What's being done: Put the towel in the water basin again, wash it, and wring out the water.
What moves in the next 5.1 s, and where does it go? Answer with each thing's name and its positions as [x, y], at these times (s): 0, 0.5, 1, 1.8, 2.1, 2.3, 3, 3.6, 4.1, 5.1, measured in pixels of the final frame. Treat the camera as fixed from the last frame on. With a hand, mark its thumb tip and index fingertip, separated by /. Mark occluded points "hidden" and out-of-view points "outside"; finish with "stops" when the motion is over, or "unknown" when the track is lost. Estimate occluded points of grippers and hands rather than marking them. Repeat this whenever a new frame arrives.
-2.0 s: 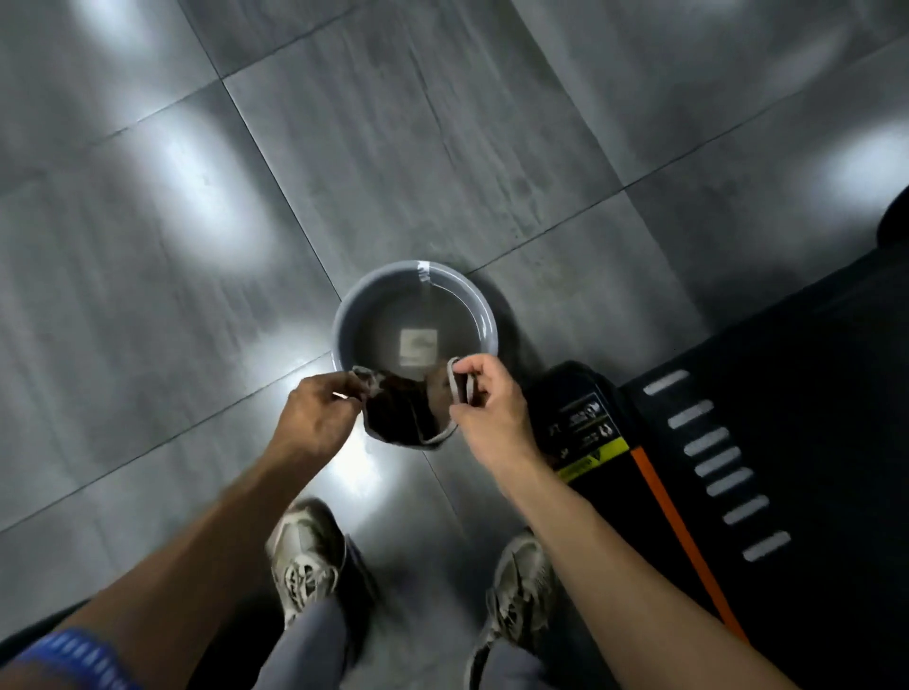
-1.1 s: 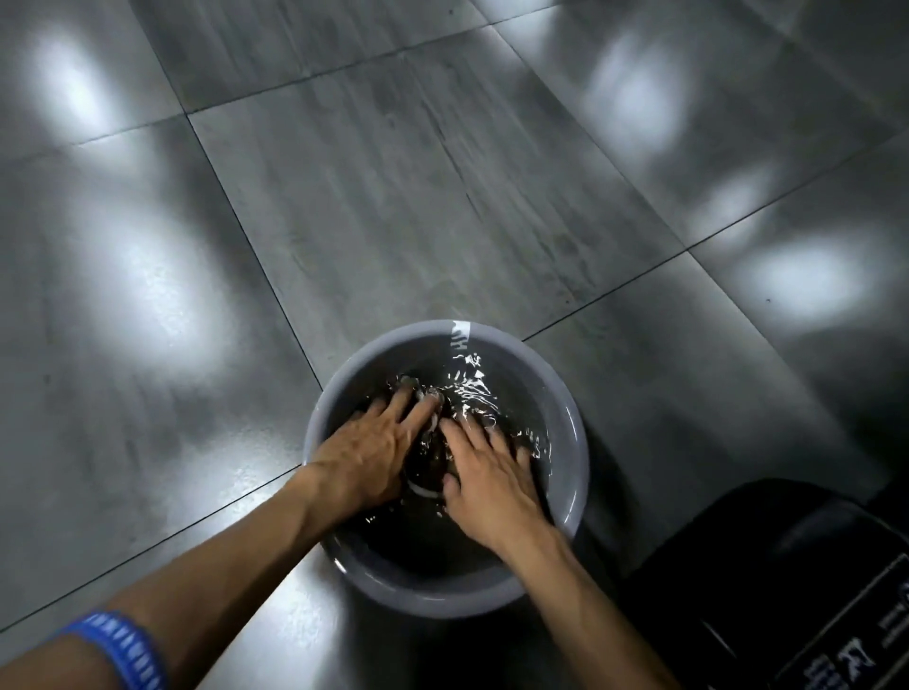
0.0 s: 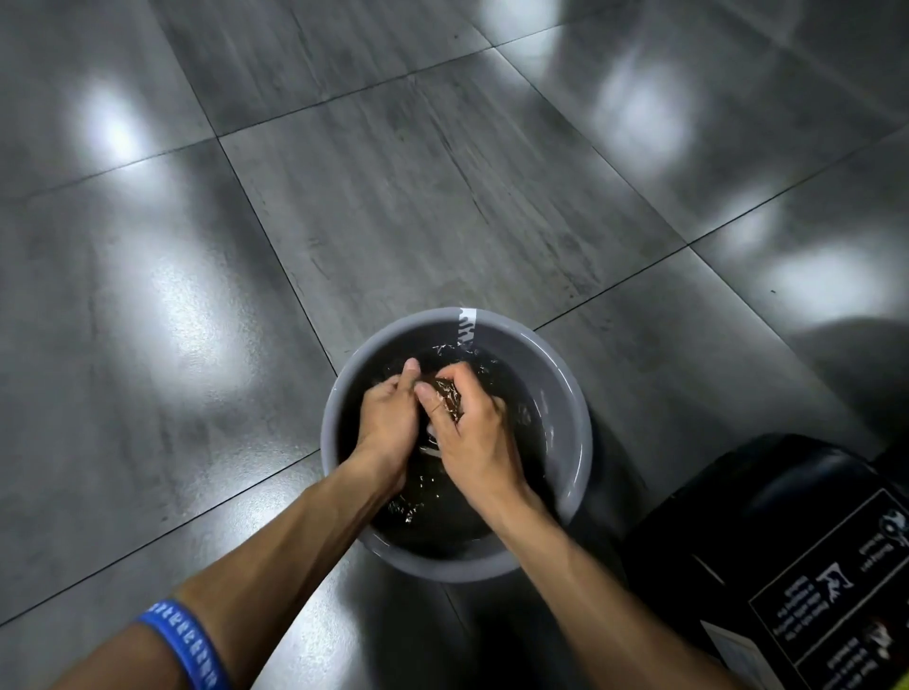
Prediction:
brown towel with white trim: [433, 410] [452, 428] [431, 410] [438, 420] [455, 416] [451, 433] [437, 405] [452, 425] [423, 441] [442, 438]
left hand: [415, 361]/[440, 389] [438, 445]/[448, 385] [423, 365]/[451, 384] [437, 372]/[453, 388] [439, 413]/[435, 397] [430, 425]/[441, 389] [442, 391]/[462, 389] [447, 393]/[435, 386] [427, 376]/[463, 410] [435, 401]/[422, 407]
right hand: [420, 385]/[432, 392] [463, 453]/[475, 386] [446, 427]/[453, 373] [450, 373]/[459, 401] [471, 418]/[480, 406] [477, 443]/[474, 412] [417, 391]/[433, 355] [453, 423]/[466, 393] [431, 417]/[409, 400] [458, 410]/[477, 399]

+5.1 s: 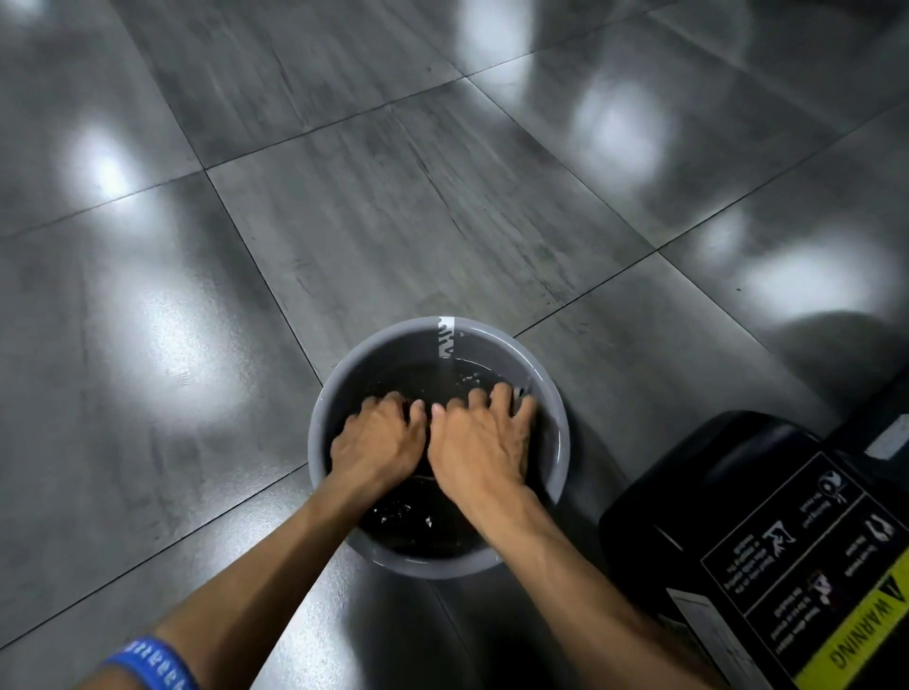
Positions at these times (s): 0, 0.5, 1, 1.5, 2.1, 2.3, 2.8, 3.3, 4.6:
brown towel with white trim: [426, 441] [435, 446] [431, 389] [430, 403] [433, 398] [435, 419] [420, 412] [434, 421] [584, 308]
left hand: [418, 406]/[406, 414] [398, 474]/[417, 403] [430, 423]/[431, 392] [426, 447]/[443, 352] [429, 426]/[442, 382] [432, 421]/[442, 378] [404, 418]/[417, 381] [432, 441]/[428, 433] [583, 319]/[573, 278]
right hand: [440, 413]/[459, 402] [449, 441]/[448, 417] [470, 404]/[452, 361] [445, 425]/[455, 384] [455, 374]/[454, 380] [431, 359]/[391, 383] [408, 454]/[412, 431] [449, 424]/[440, 404] [645, 230]/[583, 327]

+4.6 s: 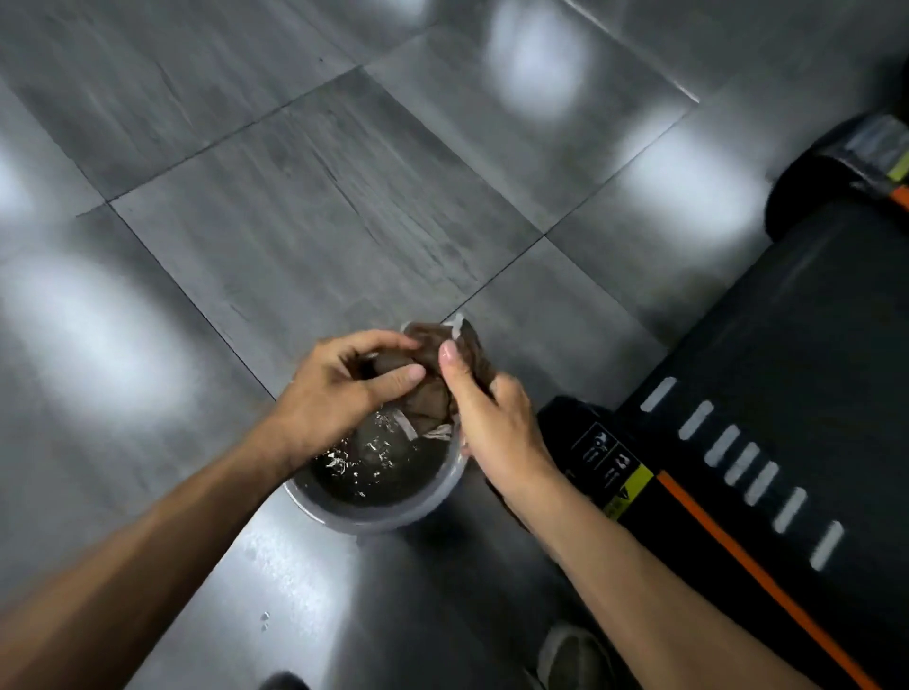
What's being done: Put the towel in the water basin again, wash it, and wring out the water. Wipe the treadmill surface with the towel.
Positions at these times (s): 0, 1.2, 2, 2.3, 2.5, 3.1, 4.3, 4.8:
brown towel with white trim: [433, 377] hidden outside outside outside outside outside outside

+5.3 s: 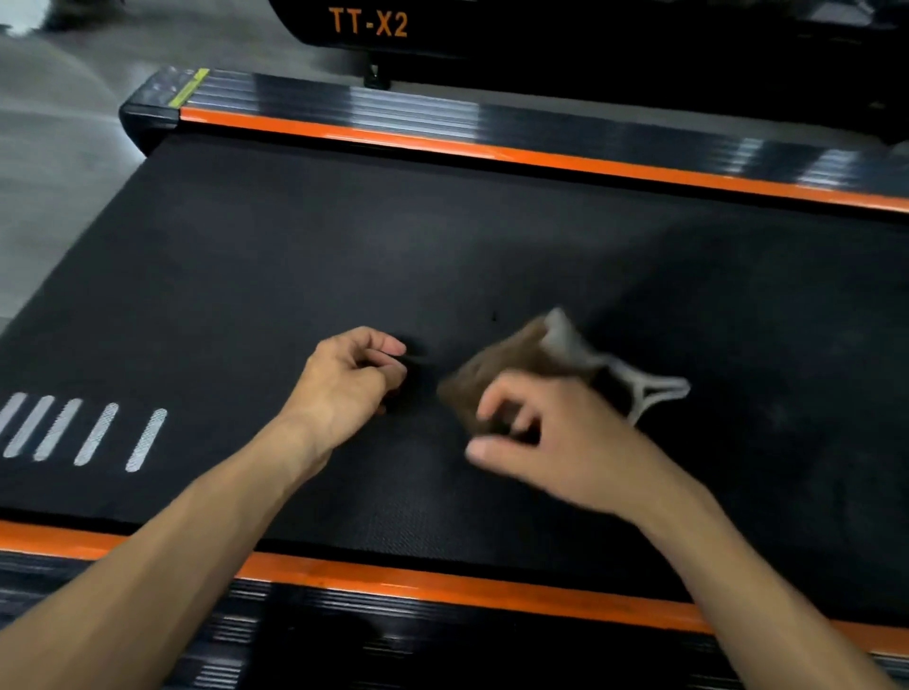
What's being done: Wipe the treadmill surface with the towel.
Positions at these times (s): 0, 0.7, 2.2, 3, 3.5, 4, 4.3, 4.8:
brown towel with white trim: [518, 377] [512, 395] [516, 412] [438, 366] [506, 195] [481, 412] [476, 406] [480, 454]
left hand: [398, 367]/[407, 353] [404, 374]/[420, 366] [507, 384]/[495, 344] [439, 260]/[422, 271] [435, 192]/[412, 176] [426, 430]/[456, 404] [420, 465]/[433, 420] [435, 426]/[451, 437]
right hand: [475, 437]/[488, 420] [471, 438]/[479, 385] [517, 333]/[519, 334] [483, 340]/[480, 333] [558, 194]/[565, 164] [532, 426]/[516, 401] [498, 419]/[504, 370] [528, 434]/[526, 450]

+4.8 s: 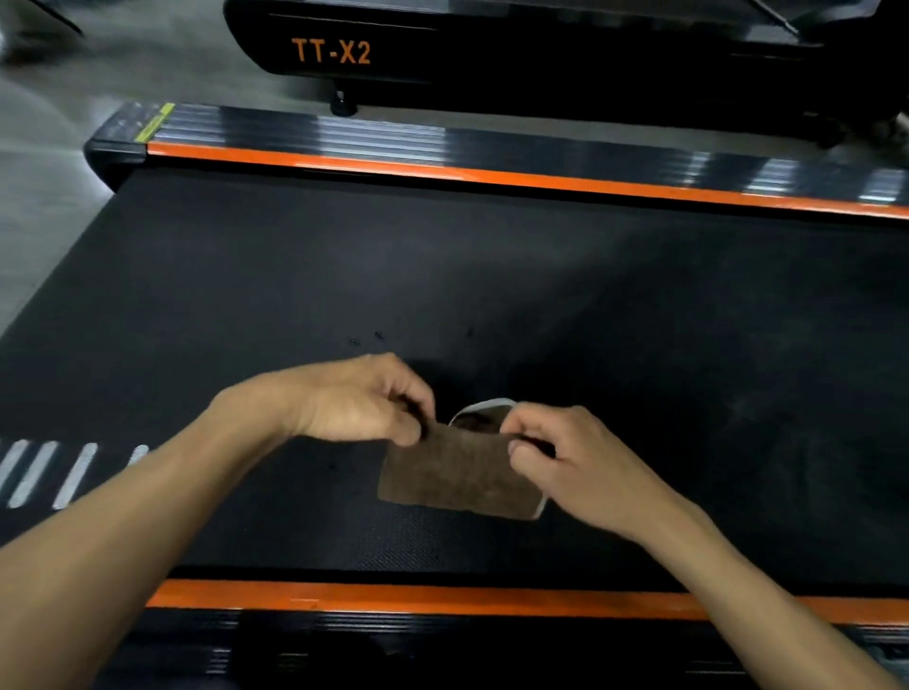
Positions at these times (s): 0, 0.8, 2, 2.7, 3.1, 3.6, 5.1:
brown towel with white trim: [463, 465] [480, 416] [478, 388] [583, 277] [424, 303] [624, 243] [626, 215]
left hand: [418, 441]/[434, 451] [440, 409]/[455, 375] [403, 371]/[423, 355] [409, 393]/[394, 326] [409, 396]/[396, 321] [428, 417]/[422, 308] [433, 415]/[426, 303]
right hand: [507, 443]/[506, 459] [494, 386]/[467, 386] [485, 416]/[484, 381] [583, 300]/[589, 277] [441, 326]/[431, 296] [622, 265]/[627, 254] [618, 239]/[620, 227]

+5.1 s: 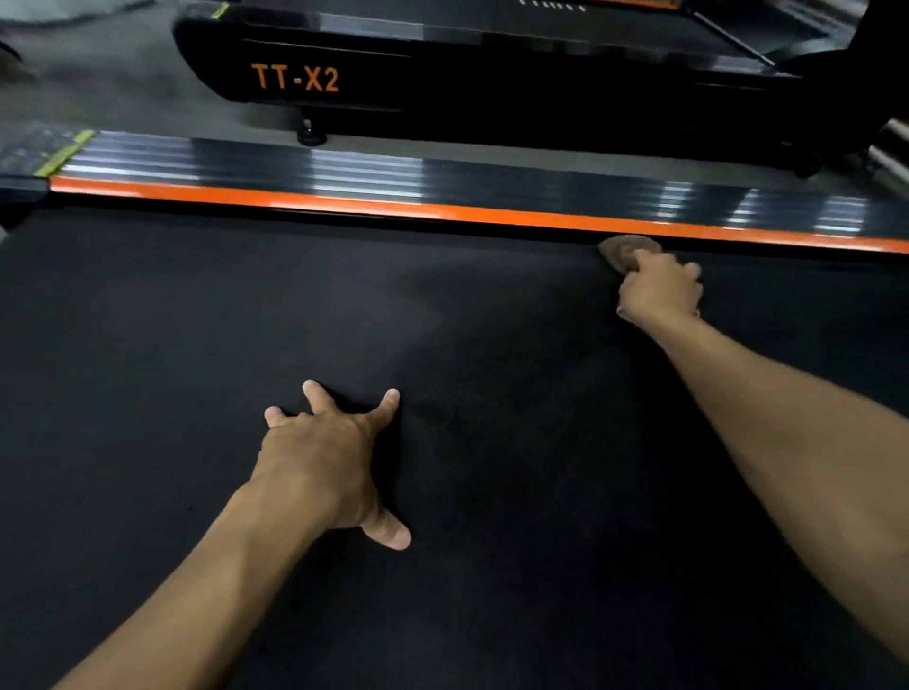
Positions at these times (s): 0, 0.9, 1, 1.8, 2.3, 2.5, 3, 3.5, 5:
brown towel with white trim: [633, 256] [530, 233] [472, 237] [333, 410] [590, 553] outside outside outside [372, 437]
left hand: [411, 541]/[399, 377] [409, 536]/[396, 377] [408, 538]/[394, 377] [253, 452]/[276, 409] [238, 494]/[258, 428] [229, 523]/[258, 452] [237, 526]/[272, 456] [321, 545]/[355, 477] [158, 509]/[185, 438]
right hand: [626, 285]/[627, 270] [524, 257]/[524, 244] [466, 264]/[455, 243] [352, 472]/[331, 445] [626, 595]/[592, 566] outside outside outside [353, 513]/[338, 458]

